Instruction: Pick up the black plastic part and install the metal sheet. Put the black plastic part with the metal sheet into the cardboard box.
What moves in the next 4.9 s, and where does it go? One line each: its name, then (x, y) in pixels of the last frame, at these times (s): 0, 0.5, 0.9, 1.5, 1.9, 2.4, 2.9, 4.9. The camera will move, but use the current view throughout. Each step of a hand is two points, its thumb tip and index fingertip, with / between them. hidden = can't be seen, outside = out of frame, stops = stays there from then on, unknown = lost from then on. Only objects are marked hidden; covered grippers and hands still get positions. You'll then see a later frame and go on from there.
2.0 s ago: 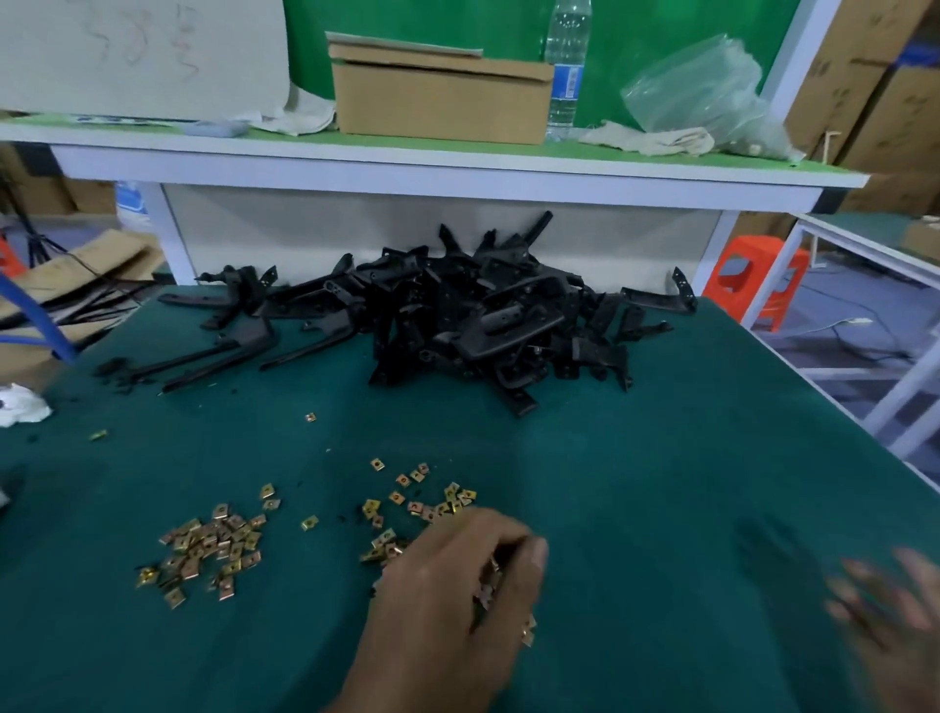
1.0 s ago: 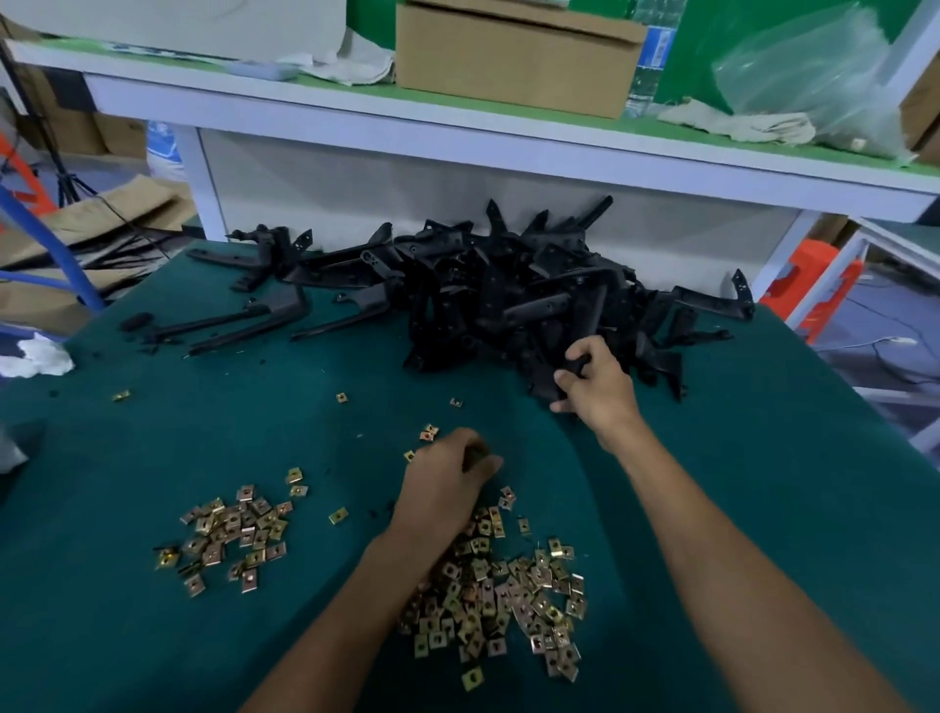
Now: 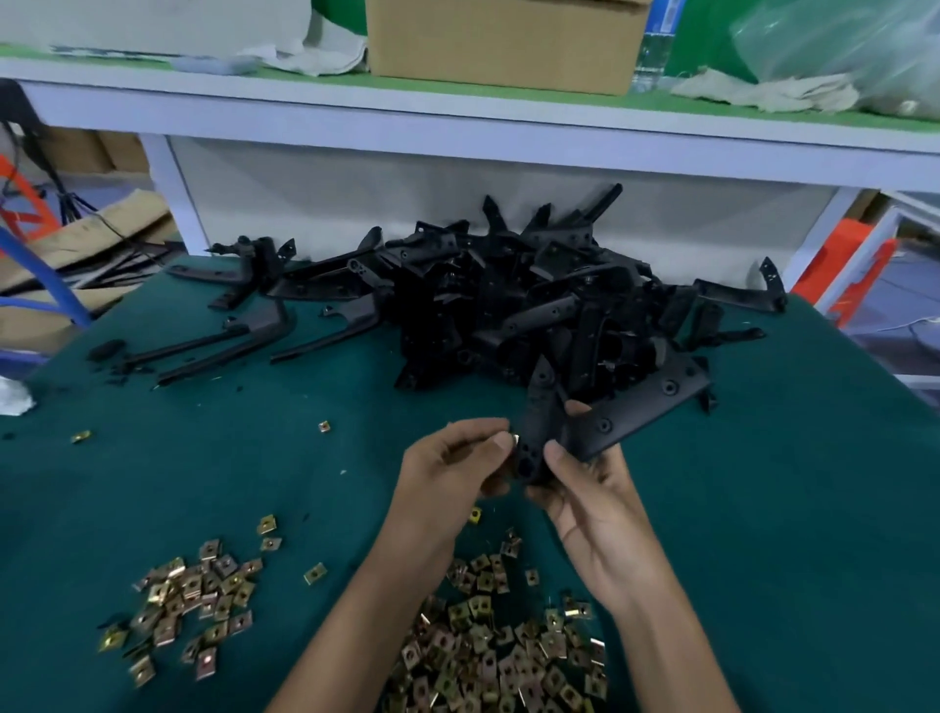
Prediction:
black L-shaped plastic part: (602, 420) (600, 426) (595, 435) (584, 438) (577, 439) (638, 434) (623, 438) hidden
small brass metal clip: (514, 438) (516, 465) (515, 475) (510, 473) (531, 462) (557, 448) (561, 474) hidden
left hand: (506, 435)/(510, 427) (510, 467)/(516, 463) (510, 478)/(517, 476) (513, 478)/(521, 464) (512, 468)/(496, 427) (546, 565)/(547, 551) (511, 466)/(521, 462) unknown
right hand: (545, 450)/(556, 407) (540, 460)/(553, 410) (540, 464)/(544, 415) (524, 467)/(543, 428) (530, 457)/(544, 428) (592, 441)/(592, 408) (575, 452)/(565, 422) unknown

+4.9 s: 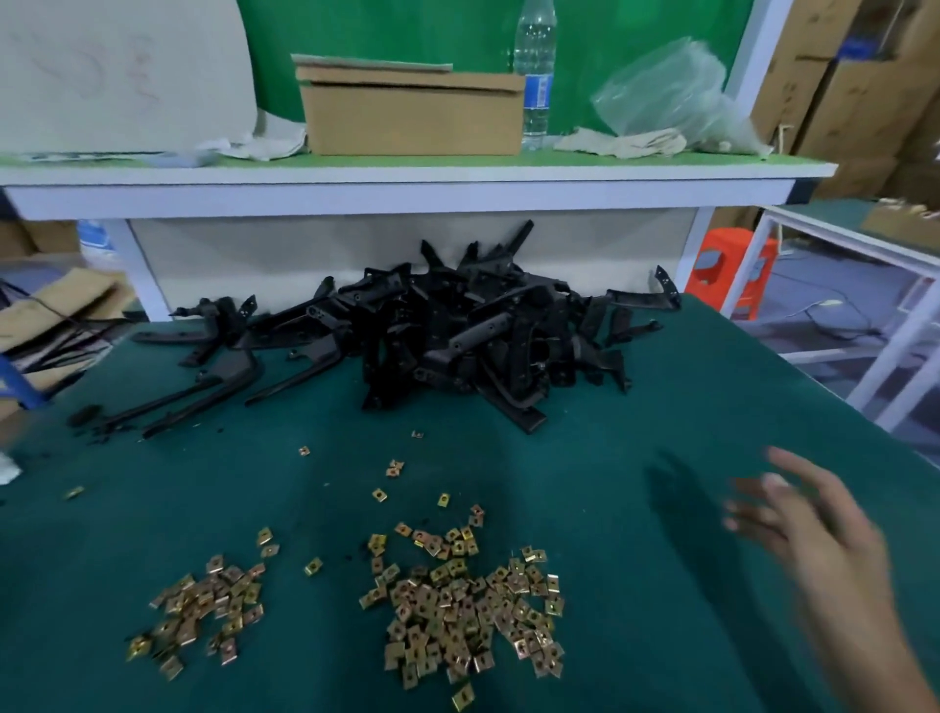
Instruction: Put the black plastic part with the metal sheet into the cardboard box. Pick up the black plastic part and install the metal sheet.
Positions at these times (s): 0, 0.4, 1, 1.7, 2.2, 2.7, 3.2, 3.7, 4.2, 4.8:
black L-shaped plastic part: (514, 407) (499, 386) (542, 362) (500, 572) (517, 601) (527, 505) (582, 488) (585, 491) (580, 498) (580, 502)
small brass metal clip: hidden hidden hidden hidden hidden hidden (473, 523) (482, 513) (495, 518) (498, 520)

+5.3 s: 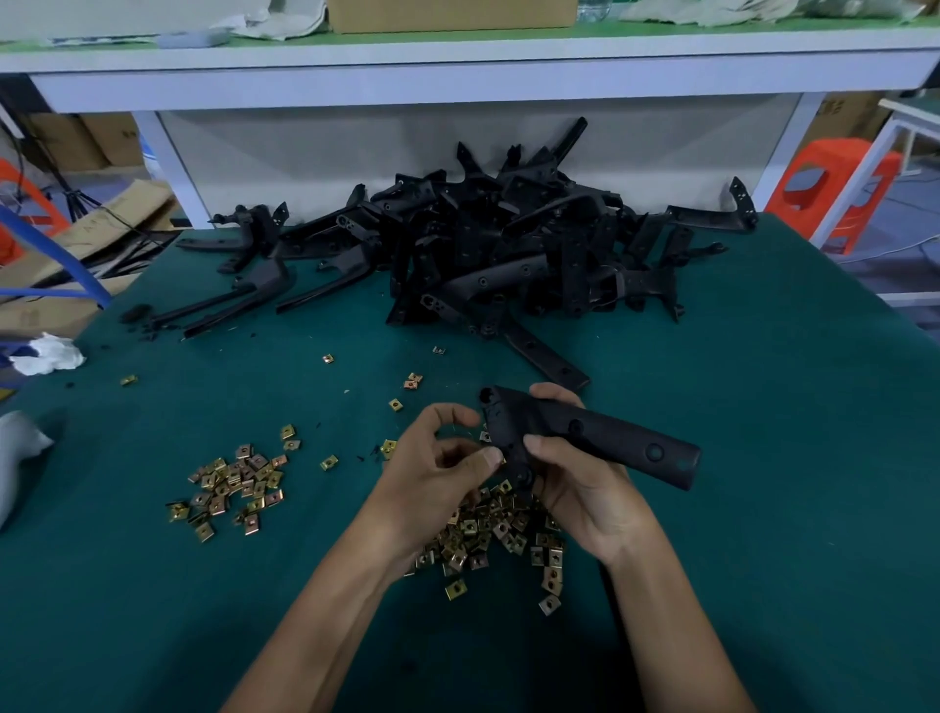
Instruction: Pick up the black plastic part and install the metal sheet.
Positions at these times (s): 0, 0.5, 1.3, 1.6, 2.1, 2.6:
black L-shaped plastic part: (582, 429) (588, 426) (629, 421) (625, 423) (617, 426) (615, 425)
small brass metal clip: (501, 457) (521, 439) (551, 413) (545, 417) (541, 439) (536, 446)
small brass metal clip: hidden hidden hidden (498, 431) (509, 406) (514, 403)
left hand: (495, 448)/(479, 422) (521, 432)/(529, 456) (482, 409)/(469, 423) (499, 425)/(484, 425) (500, 412)/(508, 404) (506, 413)/(517, 408)
right hand: (522, 438)/(528, 390) (533, 425)/(556, 385) (569, 410)/(592, 378) (565, 413)/(585, 380) (560, 411)/(565, 379) (557, 415)/(564, 379)

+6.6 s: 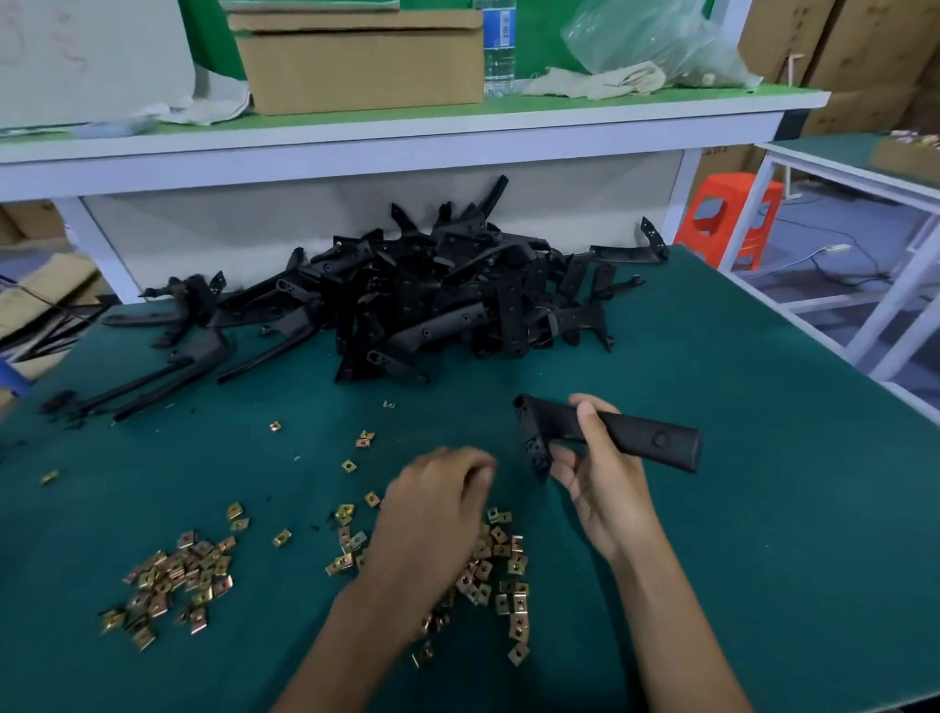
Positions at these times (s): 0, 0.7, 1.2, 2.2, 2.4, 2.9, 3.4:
black L-shaped plastic part: hidden (571, 463) (561, 469) (540, 470) (536, 473) (558, 465) (595, 466)
small brass metal clip: hidden (476, 484) (478, 491) hidden hidden hidden (523, 462)

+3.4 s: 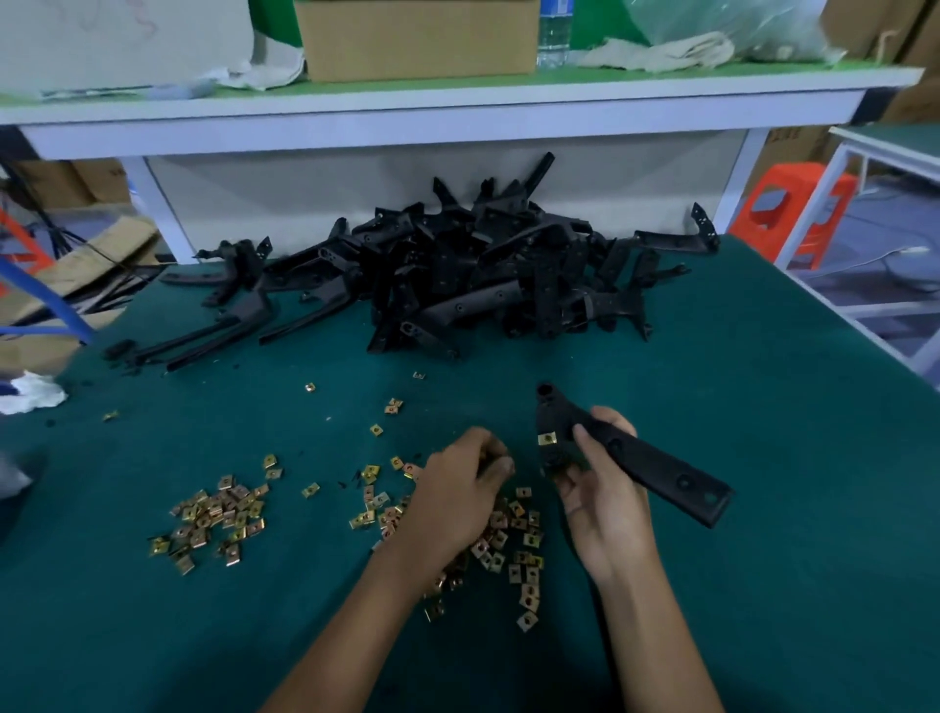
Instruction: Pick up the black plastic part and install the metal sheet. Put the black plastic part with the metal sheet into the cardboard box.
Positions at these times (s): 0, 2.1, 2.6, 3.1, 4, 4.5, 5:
black L-shaped plastic part: hidden hidden hidden hidden (510, 471) (506, 475) (555, 407)
bunch of black plastic parts: (467, 282) (467, 282) (467, 282) (475, 282) (482, 348) (486, 359) (486, 359)

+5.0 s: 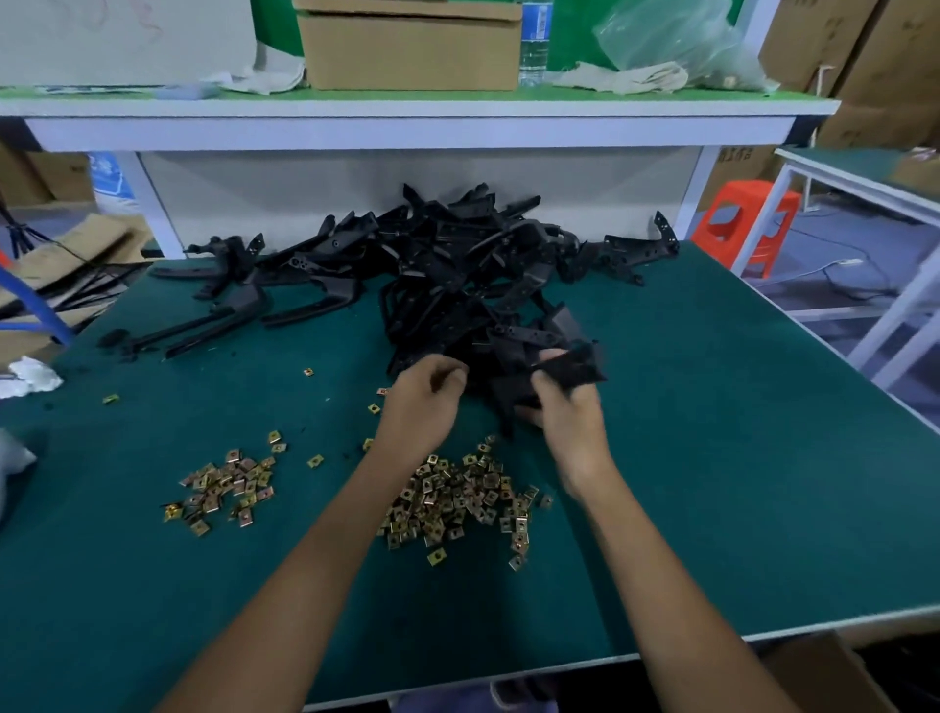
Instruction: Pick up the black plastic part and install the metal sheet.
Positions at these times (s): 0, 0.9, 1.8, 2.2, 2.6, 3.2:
black L-shaped plastic part: (540, 381) (609, 468) (581, 472) (581, 473) (617, 466) (613, 466)
small brass metal clip: hidden hidden (499, 468) (509, 470) (548, 449) (543, 459)
left hand: (460, 368)/(472, 369) (487, 463)/(506, 456) (493, 468)/(491, 459) (503, 467)/(502, 456) (487, 441)/(478, 443) (501, 428)/(507, 423)
right hand: (536, 373)/(529, 355) (562, 442)/(573, 437) (525, 477)/(548, 442) (515, 482)/(547, 442) (562, 461)/(589, 437) (556, 462)/(576, 429)

